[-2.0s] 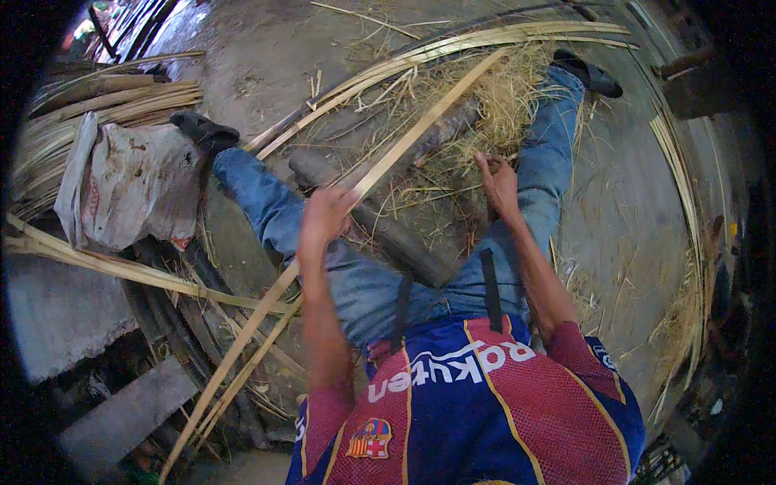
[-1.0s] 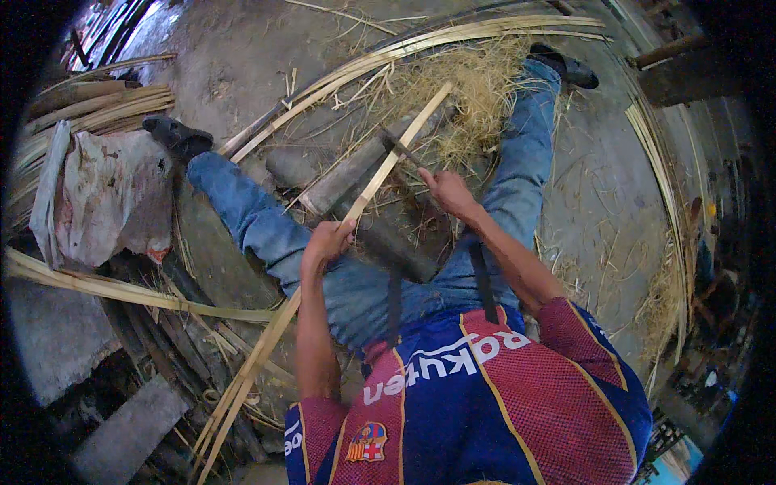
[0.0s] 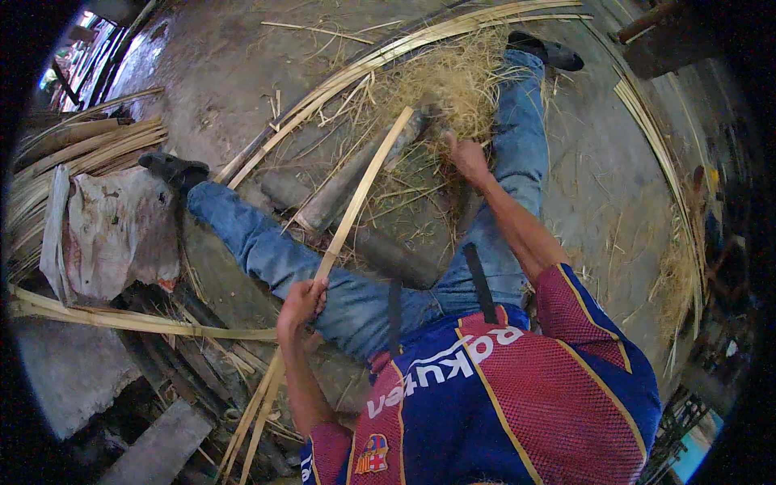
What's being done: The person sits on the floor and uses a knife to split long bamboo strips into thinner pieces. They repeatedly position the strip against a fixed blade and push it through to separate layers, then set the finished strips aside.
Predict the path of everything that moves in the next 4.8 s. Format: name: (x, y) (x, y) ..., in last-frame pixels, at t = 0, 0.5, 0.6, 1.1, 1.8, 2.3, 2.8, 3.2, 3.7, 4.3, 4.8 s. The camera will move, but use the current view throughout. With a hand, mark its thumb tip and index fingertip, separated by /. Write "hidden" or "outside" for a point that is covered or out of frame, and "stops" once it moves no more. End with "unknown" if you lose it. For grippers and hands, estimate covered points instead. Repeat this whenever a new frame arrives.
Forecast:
knife with wooden handle: (449, 136) (407, 178) (393, 189) (411, 155) (407, 166) (414, 165) (388, 220) (442, 136) (447, 128) (445, 119) (438, 151)
long bamboo strip with dark back: (323, 273) (327, 265) (325, 264) (329, 266) (334, 241) (324, 256) (330, 247) (326, 250) (328, 251) (332, 260) (338, 250)
left hand: (326, 281)/(323, 300) (328, 271)/(321, 258) (327, 268)/(320, 257) (331, 273)/(322, 264) (346, 221)/(353, 229) (335, 252)/(325, 236) (339, 232)/(336, 225) (335, 242)/(332, 235) (333, 245)/(331, 242) (336, 265)/(330, 253) (352, 239)/(344, 249)
right hand: (441, 138)/(456, 155) (407, 188)/(419, 197) (401, 188)/(416, 195) (417, 160)/(434, 171) (409, 177)/(426, 179) (414, 168)/(427, 177) (396, 204)/(409, 205) (436, 149)/(448, 158) (442, 143)/(455, 147) (447, 120)/(461, 131) (430, 142)/(442, 158)

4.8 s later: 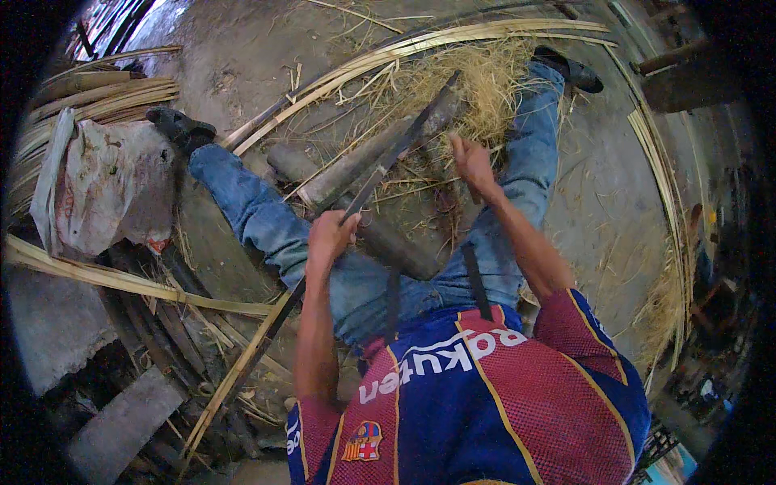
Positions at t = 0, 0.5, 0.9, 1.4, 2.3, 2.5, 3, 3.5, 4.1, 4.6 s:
knife with wooden handle: (457, 145) (393, 202) (426, 159) (446, 152) (486, 112) (463, 130) (456, 129) (429, 170) (438, 142) (490, 145)
long bamboo strip with dark back: (342, 227) (343, 225) (343, 224) (344, 224) (339, 242) (334, 245) (336, 242) (331, 224) (339, 227) (325, 209)
left hand: (359, 218)/(348, 227) (359, 207)/(347, 208) (358, 210)/(345, 210) (356, 218)/(348, 225) (327, 276)/(321, 278) (321, 284)/(314, 292) (303, 270)/(280, 259) (349, 203)/(341, 211) (359, 204)/(347, 211) (351, 179)/(347, 175)
right hand: (451, 136)/(458, 154) (401, 214)/(416, 212) (426, 167)/(439, 174) (440, 161)/(454, 169) (473, 124)/(490, 134) (452, 144)/(468, 148) (443, 140)/(457, 152) (416, 184)/(430, 188) (431, 146)/(442, 155) (481, 139)/(462, 159)

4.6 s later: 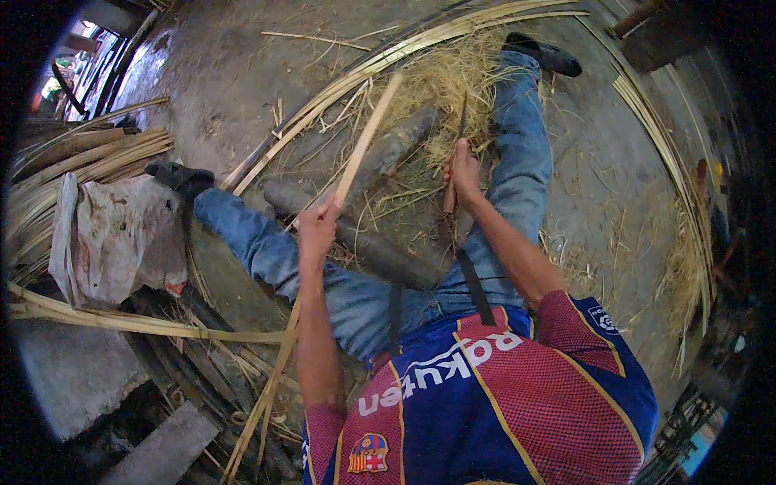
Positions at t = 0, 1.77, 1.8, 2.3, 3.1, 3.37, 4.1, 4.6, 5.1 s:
knife with wooden handle: (458, 148) (442, 164) stops
long bamboo strip with dark back: (321, 236) (336, 289) (336, 290) (300, 296) (253, 290) (178, 280) (310, 217) (351, 207) (347, 222)
pair of pale bamboo strips: (257, 406) (257, 406) (257, 406) (257, 406) (255, 376) (213, 372) (306, 336) (344, 257) (357, 274)
left hand: (340, 204)/(337, 200) (414, 170)/(403, 166) (418, 170)/(408, 165) (281, 377)/(290, 371) (255, 376)/(255, 371) (213, 400)/(212, 393) (288, 365)/(287, 351) (335, 254)/(343, 235) (351, 266)/(374, 267)
right hand: (461, 140)/(448, 163) (395, 231)/(391, 222) (397, 232)/(392, 225) (333, 203)/(330, 213) (261, 223)/(259, 235) (168, 218)/(173, 230) (361, 73)/(351, 85) (384, 159)/(351, 179) (419, 159)/(346, 172)

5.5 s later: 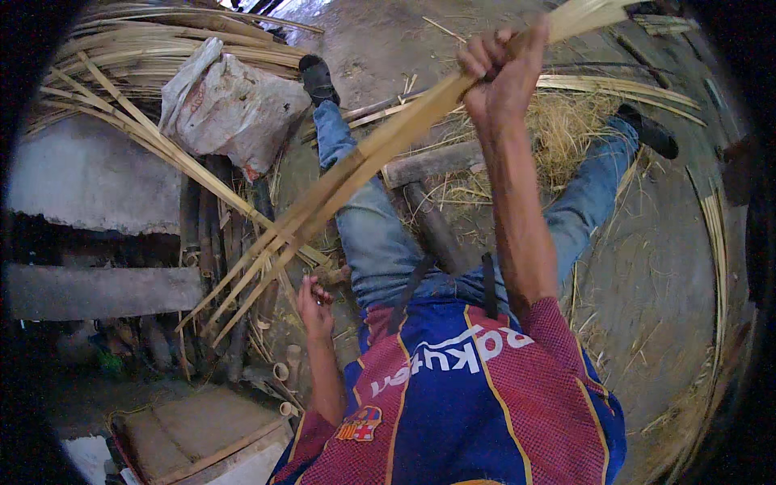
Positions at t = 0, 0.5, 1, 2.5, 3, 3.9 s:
long bamboo strip with dark back: (406, 121) (475, 116) (424, 127) (278, 148) (302, 133) (293, 148)
pair of pale bamboo strips: (400, 142) (438, 105) (414, 121) (283, 130) (302, 114) (289, 133)
left hand: (307, 276)/(317, 278) (303, 304)/(315, 295) (201, 299)/(202, 279) (211, 162)/(248, 152) (220, 145)/(260, 132) (212, 158)/(245, 154)
right hand: (555, 50)/(503, 50) (659, 72)/(632, 73) (657, 12)/(638, 17) (482, 99)/(492, 107) (475, 72)/(490, 88) (445, 203)/(448, 206)

